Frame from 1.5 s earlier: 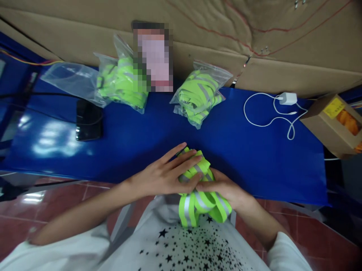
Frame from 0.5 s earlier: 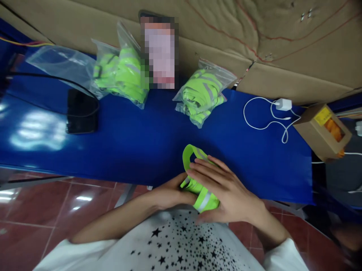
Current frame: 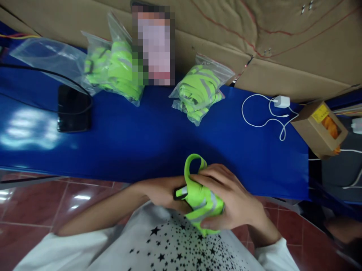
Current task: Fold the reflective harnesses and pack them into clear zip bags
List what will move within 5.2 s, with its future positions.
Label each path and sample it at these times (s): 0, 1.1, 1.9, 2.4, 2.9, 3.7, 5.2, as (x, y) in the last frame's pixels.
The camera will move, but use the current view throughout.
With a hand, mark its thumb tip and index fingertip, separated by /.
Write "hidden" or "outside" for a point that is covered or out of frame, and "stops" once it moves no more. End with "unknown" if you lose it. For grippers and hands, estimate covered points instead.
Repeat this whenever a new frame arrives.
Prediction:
neon yellow reflective harness: (201, 199) (205, 222) (194, 183) (172, 188) (177, 175) (216, 161) (221, 161)
clear zip bag: (50, 62) (50, 62) (50, 62) (50, 62) (50, 62) (62, 59) (182, 160)
left hand: (190, 215)/(201, 198) (178, 231)/(197, 209) (180, 207)/(186, 160) (163, 196)/(173, 170) (171, 188)/(178, 160) (51, 40)/(17, 31) (209, 176)/(216, 145)
right hand: (198, 231)/(191, 178) (231, 214)/(213, 201) (193, 193)/(184, 175) (169, 188)/(166, 182) (182, 183)/(184, 159) (213, 165)/(218, 152) (217, 164)/(218, 150)

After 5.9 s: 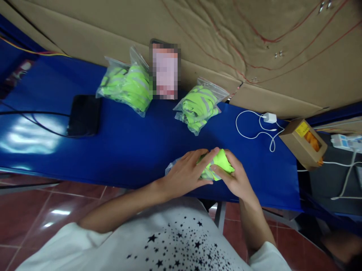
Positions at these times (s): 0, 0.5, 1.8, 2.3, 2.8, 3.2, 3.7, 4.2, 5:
neon yellow reflective harness: (216, 166) (210, 167) (204, 165) (191, 172) (186, 172) (201, 169) (198, 180) (195, 176) (195, 160)
clear zip bag: (184, 168) (181, 169) (178, 161) (189, 173) (186, 171) (203, 168) (199, 177) (196, 173) (195, 159)
left hand: (212, 182)/(217, 148) (214, 181)/(206, 161) (211, 178)/(218, 149) (210, 159)/(204, 131) (207, 160)/(207, 137) (200, 168)/(209, 138) (208, 175)/(214, 142) (210, 161)/(215, 152) (194, 133)/(203, 137)
right hand: (213, 166)/(213, 155) (211, 169)/(207, 160) (207, 167)/(204, 163) (204, 179)/(204, 154) (204, 169)/(194, 161) (218, 166)/(206, 161) (214, 181)/(206, 173) (215, 166)/(204, 157) (213, 141)/(211, 141)

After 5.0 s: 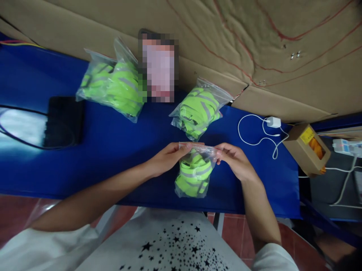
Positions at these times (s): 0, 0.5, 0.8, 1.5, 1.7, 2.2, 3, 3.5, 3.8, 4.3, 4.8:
neon yellow reflective harness: (194, 175) (193, 174) (193, 175) (193, 175) (191, 177) (194, 177) (190, 185) (189, 187) (189, 187) (189, 186) (189, 183)
clear zip bag: (195, 170) (194, 170) (194, 170) (194, 171) (193, 173) (195, 173) (191, 182) (189, 184) (189, 184) (189, 183) (190, 180)
left hand: (194, 145)/(203, 147) (195, 145)/(201, 146) (192, 138)/(202, 147) (193, 144)/(199, 146) (194, 145)/(199, 147) (194, 145)/(193, 148) (197, 156)/(194, 158) (196, 159)/(195, 159) (196, 160)/(196, 159) (196, 158)/(196, 159) (196, 156)/(196, 156)
right hand: (215, 153)/(212, 151) (215, 149)/(213, 150) (217, 148)/(217, 153) (214, 152)/(218, 154) (213, 152)/(215, 153) (214, 154)/(214, 154) (206, 159)/(207, 160) (202, 160)/(204, 161) (198, 161)/(199, 160) (201, 160)/(203, 161) (206, 160)/(206, 157)

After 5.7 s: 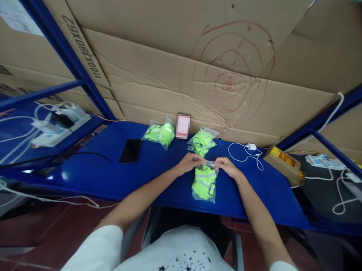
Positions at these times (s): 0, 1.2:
neon yellow reflective harness: (204, 183) (219, 153)
clear zip bag: (205, 181) (220, 152)
zip bag packed with a yellow harness: (153, 132) (148, 126)
left hand: (206, 161)/(205, 161) (150, 135)/(143, 123)
right hand: (213, 163)/(215, 167) (227, 152)/(230, 145)

